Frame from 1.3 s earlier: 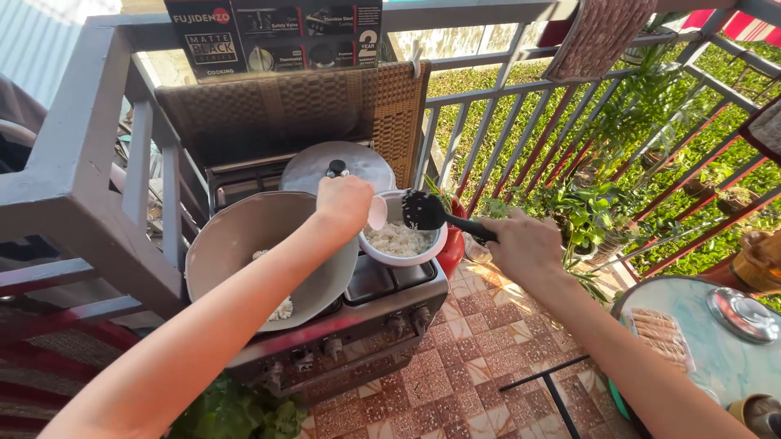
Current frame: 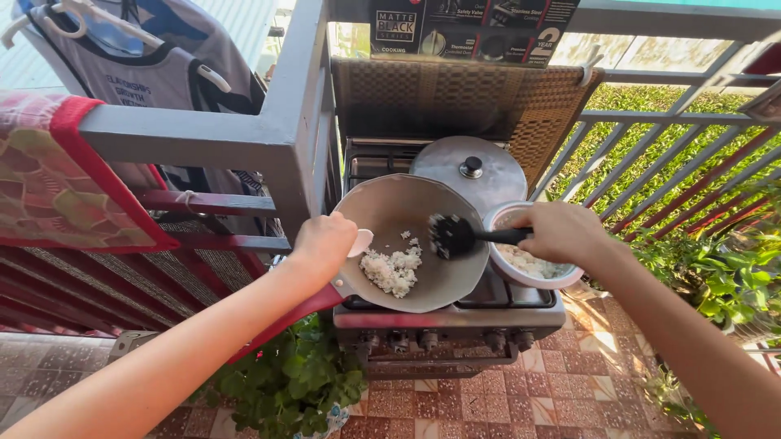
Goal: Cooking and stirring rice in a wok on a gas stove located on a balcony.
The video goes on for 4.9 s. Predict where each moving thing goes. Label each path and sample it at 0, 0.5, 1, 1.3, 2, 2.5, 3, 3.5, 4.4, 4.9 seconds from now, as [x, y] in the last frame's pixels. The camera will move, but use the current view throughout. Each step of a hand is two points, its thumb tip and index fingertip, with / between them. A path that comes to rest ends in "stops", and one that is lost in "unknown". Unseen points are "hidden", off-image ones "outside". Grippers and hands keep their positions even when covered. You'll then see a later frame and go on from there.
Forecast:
black plastic spatula: [478, 237] [441, 277] [452, 269] [475, 259] [495, 252] [609, 258] [595, 246] [595, 241] [524, 210] [434, 250]
pale pink plastic spoon: [359, 241] hidden hidden hidden hidden [556, 187] hidden hidden [420, 212] [356, 239]
clump of white rice: [392, 270] [391, 262] [398, 253] [411, 237] [430, 227] [538, 221] hidden hidden hidden hidden
left hand: [338, 248]/[339, 244] [366, 258]/[364, 255] [377, 243]/[377, 242] [391, 226]/[389, 222] [413, 208]/[412, 206] [533, 194]/[533, 194] [512, 212]/[514, 207] [505, 209]/[506, 206] [407, 203]/[393, 198] [339, 239]/[337, 233]
right hand: [524, 245]/[510, 230] [489, 285]/[483, 278] [503, 288]/[491, 278] [530, 281]/[519, 267] [553, 279]/[541, 266] [679, 300]/[665, 285] [642, 290]/[626, 269] [661, 282]/[625, 257] [582, 251]/[581, 226] [497, 253]/[481, 250]

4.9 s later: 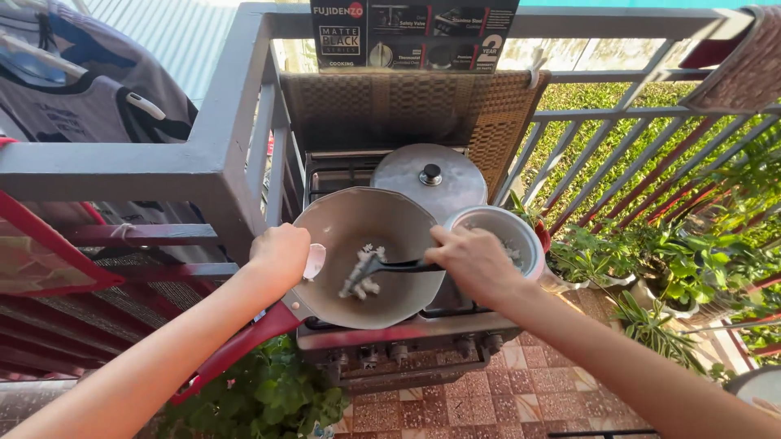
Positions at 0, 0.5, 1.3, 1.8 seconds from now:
black plastic spatula: [388, 266] [401, 257] [402, 244] [409, 280]
pale pink plastic spoon: [314, 260] [320, 267] [324, 283] [332, 293]
left hand: [296, 261]/[293, 256] [298, 270]/[298, 263] [313, 280]/[309, 281] [325, 282]/[313, 277]
right hand: [450, 264]/[435, 262] [459, 252]/[446, 252] [440, 240]/[437, 232] [457, 268]/[457, 271]

